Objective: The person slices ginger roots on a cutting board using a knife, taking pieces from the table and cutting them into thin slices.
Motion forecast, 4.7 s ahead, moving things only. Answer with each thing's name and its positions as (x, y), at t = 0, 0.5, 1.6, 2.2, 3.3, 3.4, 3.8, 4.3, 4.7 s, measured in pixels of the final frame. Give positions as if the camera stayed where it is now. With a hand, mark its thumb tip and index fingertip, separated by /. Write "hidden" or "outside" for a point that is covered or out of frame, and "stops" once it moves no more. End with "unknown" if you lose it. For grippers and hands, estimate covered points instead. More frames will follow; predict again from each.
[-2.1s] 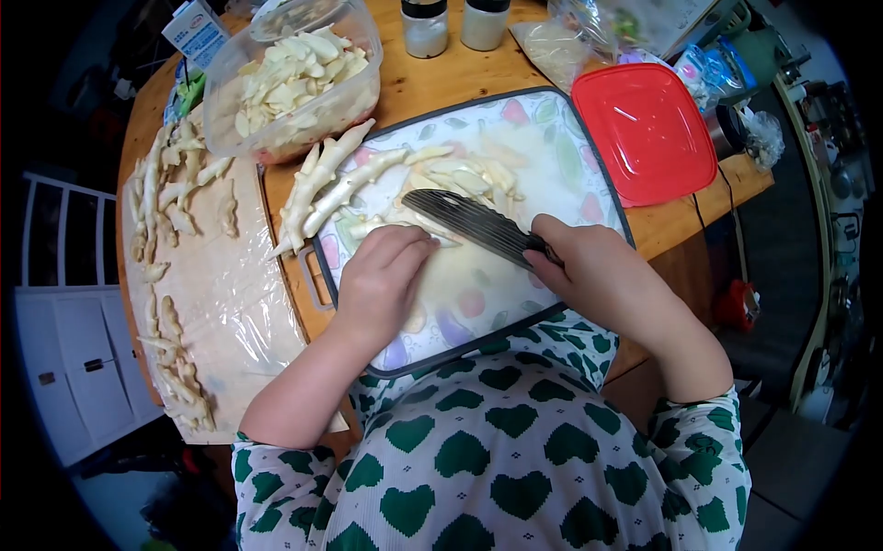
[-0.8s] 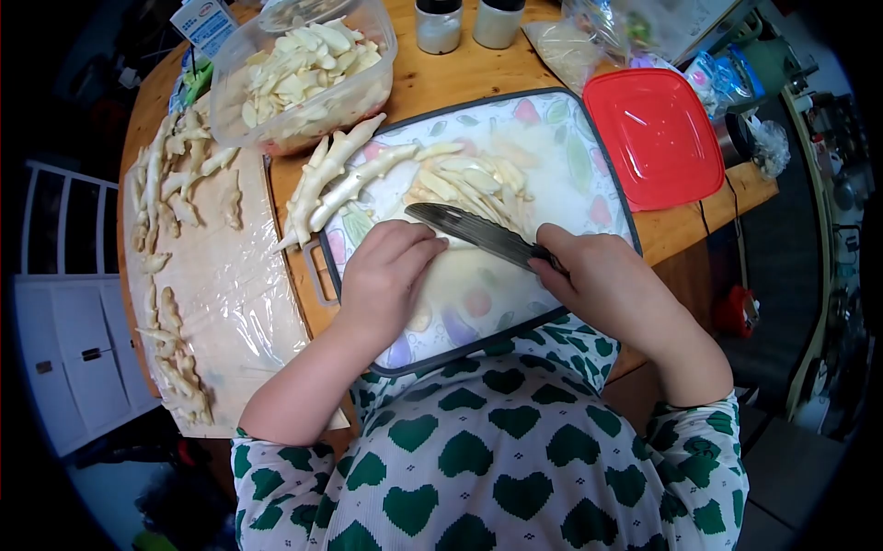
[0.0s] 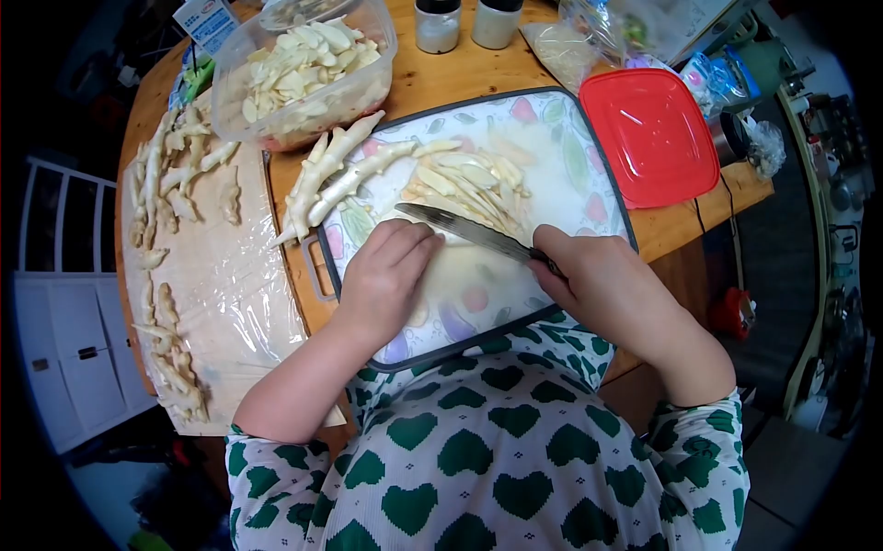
black kitchen knife: (477, 233) (465, 230) (436, 219) (479, 239) (479, 238) (489, 241) (442, 224) (477, 236) (475, 233)
right hand: (535, 269)/(549, 264) (512, 258)/(524, 250) (488, 251)/(498, 242) (540, 277)/(554, 269) (542, 271)/(554, 264) (553, 270)/(566, 263) (500, 254)/(511, 249) (537, 273)/(552, 265) (534, 263)/(548, 254)

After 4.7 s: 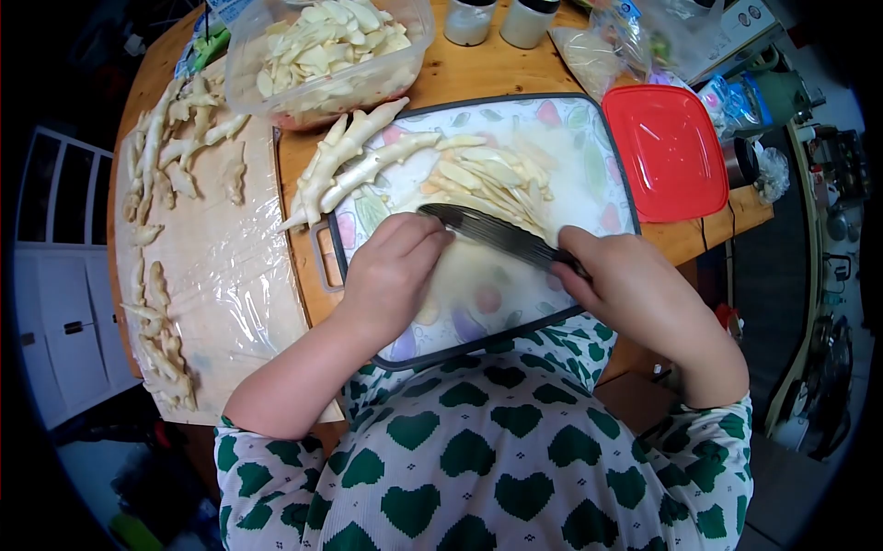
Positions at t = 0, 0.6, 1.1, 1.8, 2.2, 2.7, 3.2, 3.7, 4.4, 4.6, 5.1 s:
black kitchen knife: (499, 234) (516, 237) (511, 244) (526, 230) (501, 239) (502, 234) (497, 239) (511, 227) (441, 213) (482, 224) (489, 234)
short ginger piece: (453, 234) (446, 230) (446, 232) (451, 232) (451, 233) (444, 232) stops
right hand: (558, 270)/(571, 262) (570, 270)/(581, 264) (571, 281)/(586, 277) (570, 268)/(583, 263) (561, 277)/(574, 270) (554, 268)/(567, 261) (557, 277)/(571, 271) (558, 263)/(571, 258) (493, 248)/(506, 239) (538, 258)/(549, 250) (551, 274)/(566, 264)

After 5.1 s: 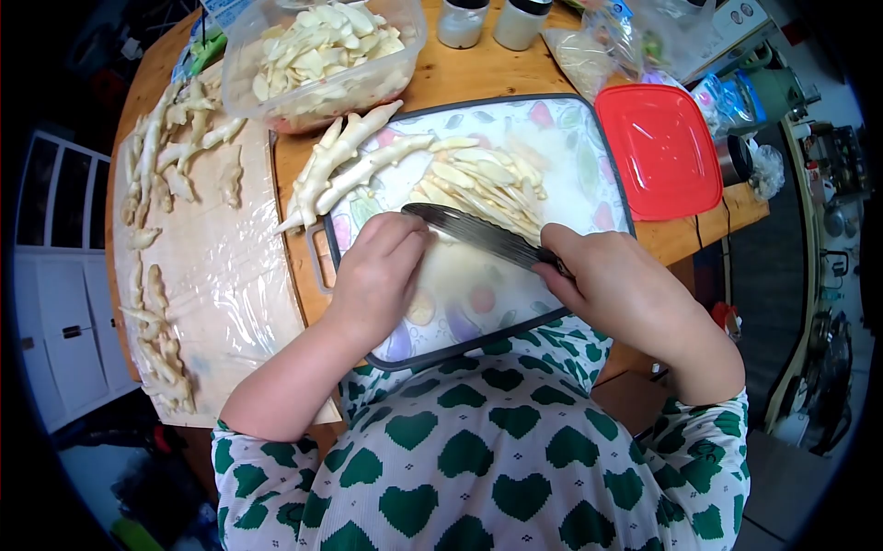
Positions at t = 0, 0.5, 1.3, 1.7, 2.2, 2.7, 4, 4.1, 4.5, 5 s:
black kitchen knife: (481, 234) (474, 225) (427, 222) (480, 222) (455, 233) (496, 245) (513, 188) (518, 185) (490, 235) (496, 221)
long slender ginger root: (366, 167) (366, 167) (366, 167) (366, 167) (366, 167) (366, 167) (379, 170) (372, 169) (373, 155) (417, 247)
left hand: (416, 255)/(426, 237) (411, 262)/(422, 239) (412, 257)/(419, 243) (407, 261)/(421, 239) (403, 262)/(417, 241) (407, 254)/(416, 238) (374, 187)/(366, 168) (376, 182)/(364, 163) (360, 192)/(363, 175) (422, 261)/(418, 241)
right hand: (544, 273)/(559, 262) (527, 254)/(540, 245) (486, 253)/(500, 247) (541, 261)/(556, 253) (515, 261)/(529, 255) (549, 271)/(561, 264) (553, 244)/(578, 247) (556, 246)/(581, 249) (540, 264)/(558, 258) (548, 257)/(567, 254)

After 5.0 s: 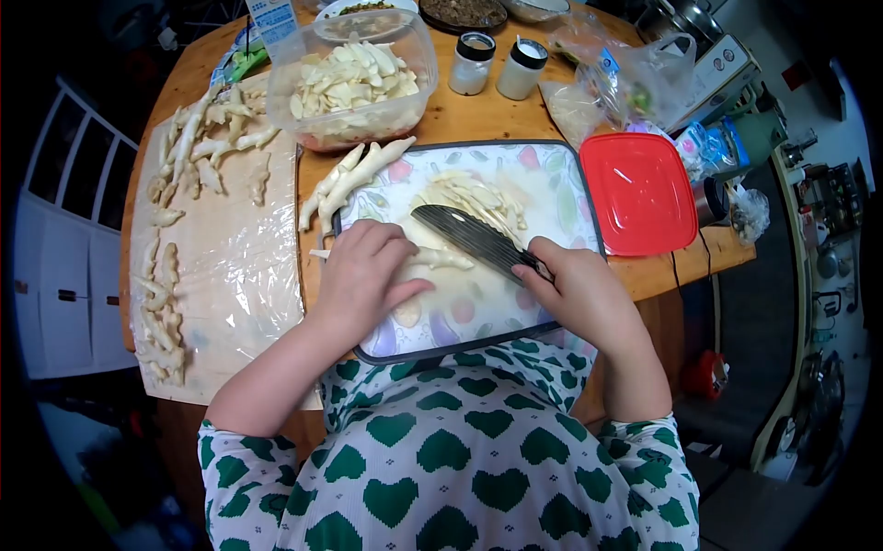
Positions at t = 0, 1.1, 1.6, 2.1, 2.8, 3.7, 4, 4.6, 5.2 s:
black kitchen knife: (477, 240) (477, 252) (491, 263) (475, 251) (486, 259) (478, 258) (487, 263) (496, 248) (485, 261)
long slender ginger root: (411, 256) (375, 248) stops
left hand: (414, 268)/(412, 249) (426, 277)/(441, 257) stops
right hand: (519, 272)/(537, 272) (519, 279)/(531, 276) (536, 293)/(551, 292) (518, 278)/(532, 275) (533, 293)/(548, 289) (526, 290)/(539, 288) (534, 294)/(547, 291) (532, 281)/(545, 278) (532, 293)/(545, 287)

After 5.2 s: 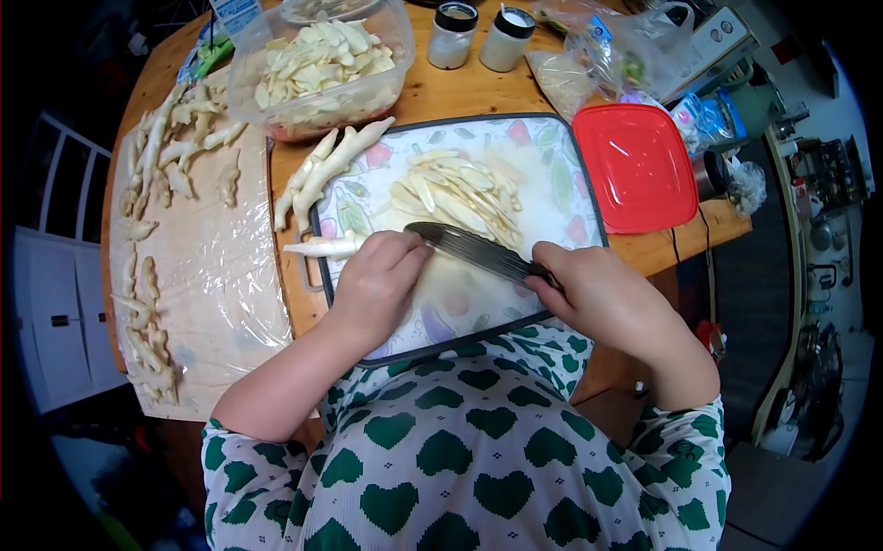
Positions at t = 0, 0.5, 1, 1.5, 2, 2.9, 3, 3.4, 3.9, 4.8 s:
black kitchen knife: (479, 251) (469, 246) (534, 166) (472, 234) (474, 243) (475, 227) (472, 226) (477, 240) (474, 231) (455, 233)
left hand: (409, 271)/(425, 249) (405, 270)/(420, 251) (425, 262)/(437, 244) (421, 267)/(435, 244) (418, 266)/(436, 243) (416, 268)/(430, 245) (417, 267)/(430, 245) (418, 267)/(431, 245) (414, 268)/(428, 245) (410, 270)/(425, 246)
right hand: (532, 284)/(545, 275) (517, 272)/(529, 269) (551, 227)/(550, 219) (526, 277)/(535, 271) (530, 281)/(538, 275) (526, 259)/(533, 253) (525, 262)/(532, 256) (534, 273)/(541, 265) (522, 261)/(531, 255) (500, 261)/(510, 251)

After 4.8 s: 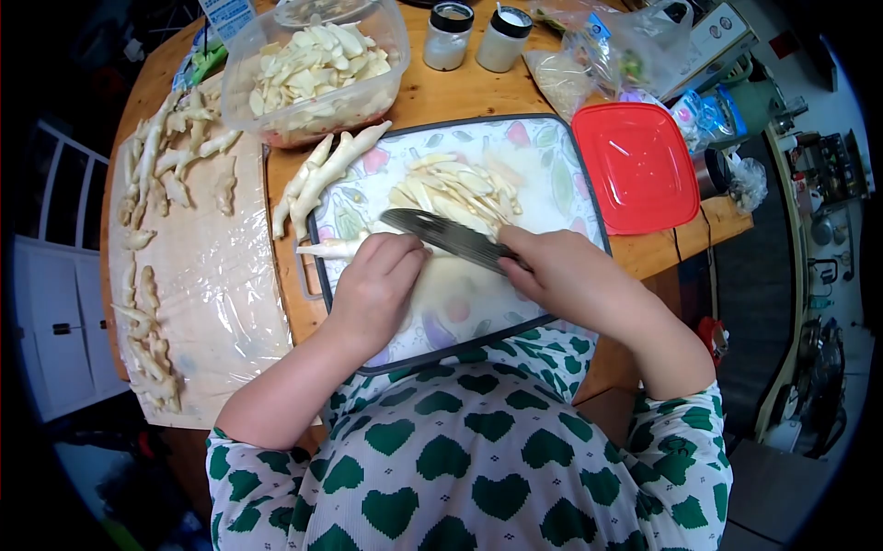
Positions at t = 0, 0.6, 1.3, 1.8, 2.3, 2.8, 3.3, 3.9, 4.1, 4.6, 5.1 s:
black kitchen knife: (454, 238) (470, 247) (475, 238) (446, 242) (470, 231) (486, 256) (429, 232) (471, 218) (467, 218) (468, 255) (420, 241)
right hand: (500, 266)/(510, 256) (530, 280)/(536, 269) (528, 273)/(538, 269) (499, 274)/(507, 265) (519, 263)/(532, 257) (542, 288)/(553, 281) (481, 263)/(487, 253) (517, 271)/(529, 264) (511, 261)/(523, 254) (527, 290)/(536, 284) (472, 273)/(482, 268)

